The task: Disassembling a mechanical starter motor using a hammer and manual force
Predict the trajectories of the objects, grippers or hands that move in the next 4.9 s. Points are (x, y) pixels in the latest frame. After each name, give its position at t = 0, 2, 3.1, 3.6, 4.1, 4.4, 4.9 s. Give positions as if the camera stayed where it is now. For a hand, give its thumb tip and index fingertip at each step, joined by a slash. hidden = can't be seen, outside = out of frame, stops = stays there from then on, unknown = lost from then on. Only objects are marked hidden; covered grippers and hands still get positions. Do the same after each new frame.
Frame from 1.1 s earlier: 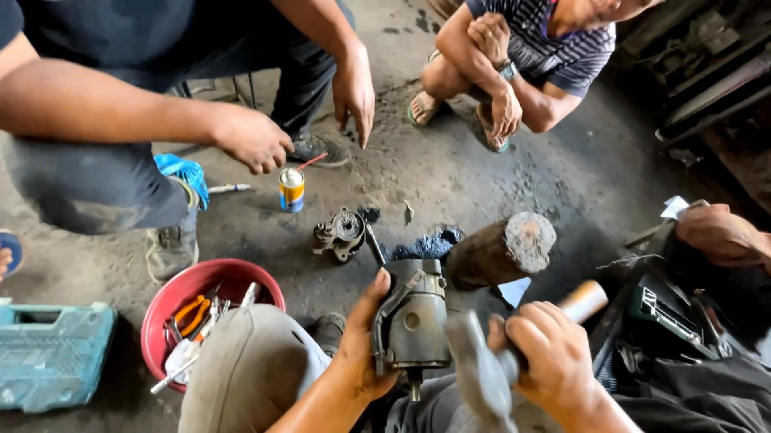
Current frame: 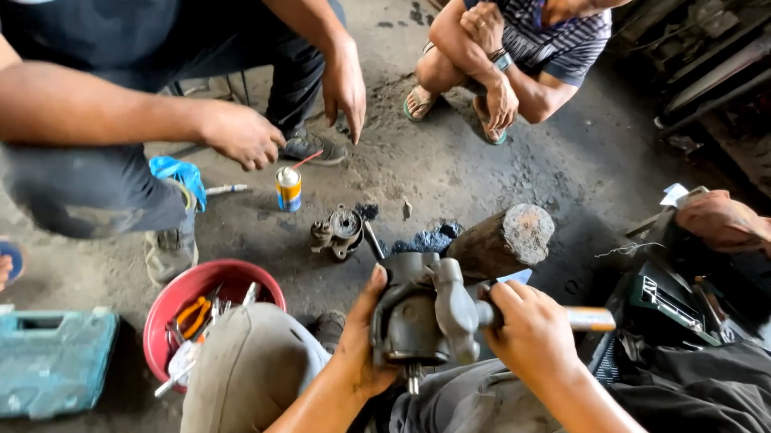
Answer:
dark cylindrical starter motor: (412, 313) (402, 273) (386, 227) (426, 268) (418, 270) (418, 267) (427, 243)
ball-peen hammer with wooden handle: (506, 315) (501, 230) (483, 335) stops
left hand: (378, 270)/(427, 277) (359, 237)/(395, 238) (378, 211)/(379, 194) (438, 241)/(427, 228) (427, 240)/(418, 224) (428, 238)/(417, 224) (439, 263)/(407, 216)
right hand: (495, 327)/(492, 302) (477, 218)/(481, 223) (429, 227)/(401, 224) (449, 285)/(415, 267) (438, 290)/(402, 278) (437, 289)/(401, 278) (406, 266)/(432, 246)

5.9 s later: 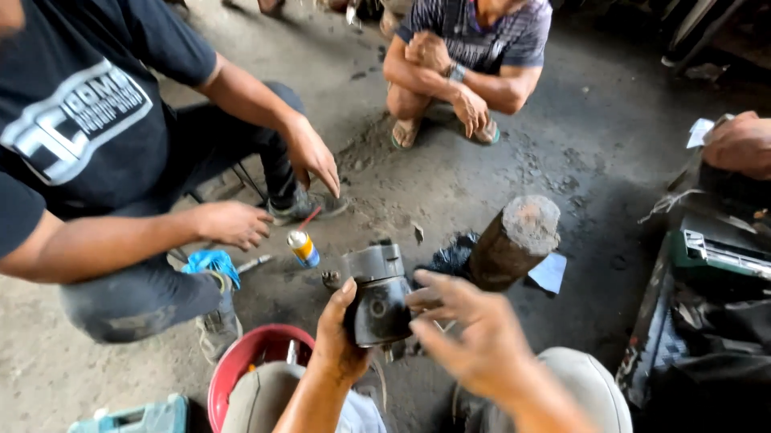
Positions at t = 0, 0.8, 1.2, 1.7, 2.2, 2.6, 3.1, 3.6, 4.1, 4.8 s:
dark cylindrical starter motor: (377, 296) (356, 305) (355, 311) (384, 317) (387, 320) (383, 318) (384, 312) (385, 308) (386, 313) (391, 316)
ball-peen hammer with wooden handle: (459, 357) (445, 357) (454, 349) (575, 240) (491, 299) (492, 299) (489, 292) (494, 306) (496, 311) (490, 302)
left hand: (347, 287)/(375, 281) (327, 294)/(364, 277) (315, 295)/(362, 278) (344, 298)/(385, 288) (352, 295)/(383, 290) (346, 294)/(380, 288) (351, 294)/(385, 283) (347, 291)/(382, 279) (351, 295)/(384, 281) (352, 294)/(391, 284)
right hand: (427, 330)/(424, 274) (427, 377)/(432, 359) (469, 370)/(472, 361) (529, 260)/(532, 253) (471, 304)/(478, 303) (474, 303)/(478, 295) (478, 307)/(477, 294) (466, 297)/(477, 298) stops

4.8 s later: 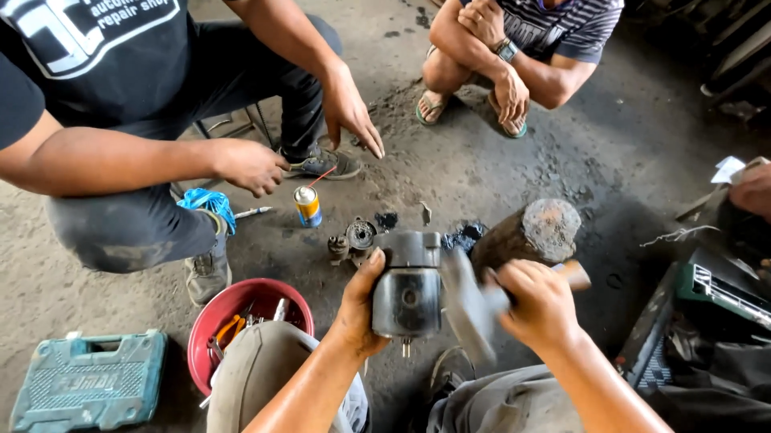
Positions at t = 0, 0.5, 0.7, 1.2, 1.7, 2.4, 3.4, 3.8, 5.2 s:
dark cylindrical starter motor: (407, 287) (404, 282) (402, 282) (405, 291) (406, 293) (406, 305) (415, 293) (412, 296) (371, 267)
ball-peen hammer with wooden handle: (504, 297) (507, 306) (500, 290) (500, 295) (506, 305) (521, 281) (458, 274) (460, 275) (423, 316)
left hand: (374, 255)/(411, 256) (371, 254)/(402, 253) (369, 256)/(400, 252) (374, 261)/(401, 259) (371, 264)/(399, 257) (373, 273)/(421, 255) (410, 268)/(419, 277) (412, 270)/(407, 270) (315, 248)/(354, 236)
right hand: (492, 286)/(505, 292) (495, 287)/(505, 292) (489, 294)/(498, 282) (499, 296)/(505, 291) (496, 286)/(507, 295) (498, 283)/(511, 263) (422, 259)/(428, 264) (414, 263)/(421, 253) (398, 311)/(406, 318)

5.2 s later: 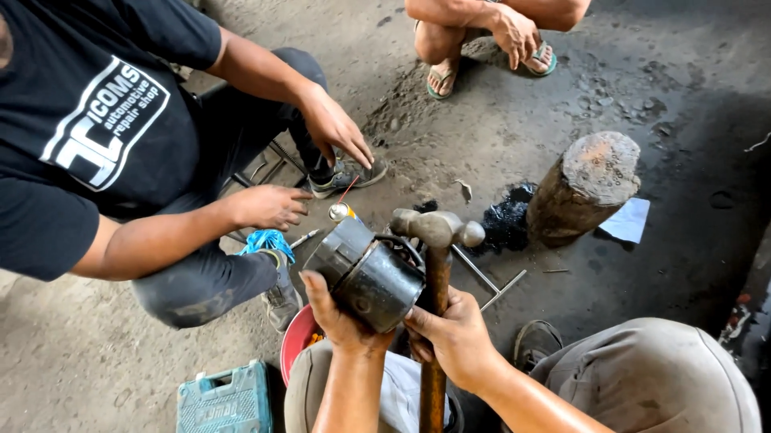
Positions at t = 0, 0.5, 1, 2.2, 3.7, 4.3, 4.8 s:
dark cylindrical starter motor: (366, 275) (372, 269) (368, 271) (333, 272) (312, 288) (394, 267) (341, 274)
ball-peen hammer with wooden handle: (435, 307) (439, 306) (434, 307) (462, 276) (465, 339) stops
left hand: (306, 277)/(345, 250) (318, 266)/(348, 247) (319, 264)/(350, 247) (279, 257)/(313, 245) (263, 295)/(282, 265) (395, 266)/(355, 226) (310, 257)/(302, 250)
right hand: (406, 310)/(416, 314) (407, 308)/(417, 309) (404, 308)/(413, 309) (434, 273)/(441, 284) (389, 240)/(349, 242) (438, 226)/(418, 237) (369, 240)/(357, 257)

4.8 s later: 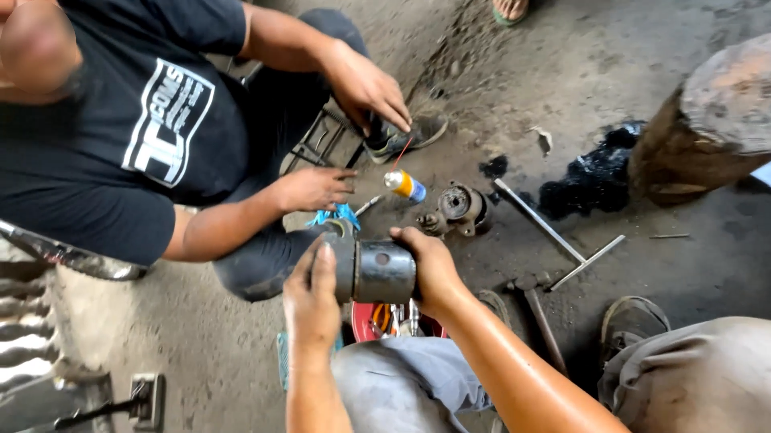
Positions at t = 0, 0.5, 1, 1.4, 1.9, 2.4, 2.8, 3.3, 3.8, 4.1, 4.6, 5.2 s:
dark cylindrical starter motor: (369, 269) (351, 283) (354, 282) (352, 283) (348, 285) (347, 287) (344, 287) (339, 289) (386, 282) (436, 280) (433, 282) (431, 283)
left hand: (328, 257)/(329, 244) (298, 257)/(316, 272) (308, 253)/(321, 273) (307, 254)/(322, 272) (295, 255)/(316, 281) (296, 257)/(313, 288) (297, 256)/(307, 287) (289, 260)/(306, 286) (396, 319)/(349, 253) (449, 310)/(397, 257) (443, 309)/(394, 258) (443, 302)/(395, 249)
right hand: (402, 230)/(391, 247) (382, 249)/(366, 261) (387, 250)/(372, 261) (388, 252)/(374, 260) (382, 252)/(366, 268) (365, 246)/(365, 270) (359, 246)/(362, 271) (361, 246)/(363, 271) (408, 236)/(392, 249) (427, 230)/(413, 242) (445, 246)/(433, 255) (437, 242)/(426, 248)

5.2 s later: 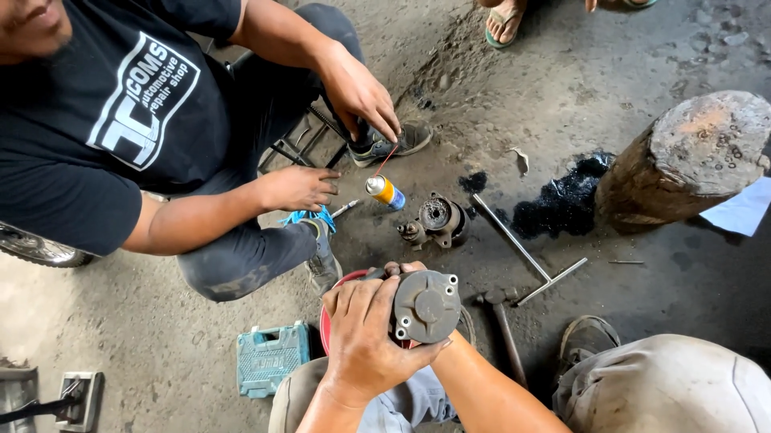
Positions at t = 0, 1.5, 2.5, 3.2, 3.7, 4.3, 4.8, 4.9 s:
dark cylindrical starter motor: (423, 307) (427, 286) (416, 231) (428, 252) (427, 253) (437, 236) stops
left hand: (441, 331)/(398, 274) (419, 336)/(397, 297) (470, 261)/(415, 229) (468, 294)/(397, 238) (428, 268)/(392, 231) (449, 260)/(420, 233) (451, 259)/(431, 229) (449, 256)/(415, 224)
right hand: (426, 263)/(416, 269) (448, 256)/(434, 259) (453, 241)/(436, 238) (451, 300)/(442, 255) (409, 301)/(424, 247) (420, 282)/(440, 243) (416, 281)/(438, 235) (417, 279)/(439, 233)

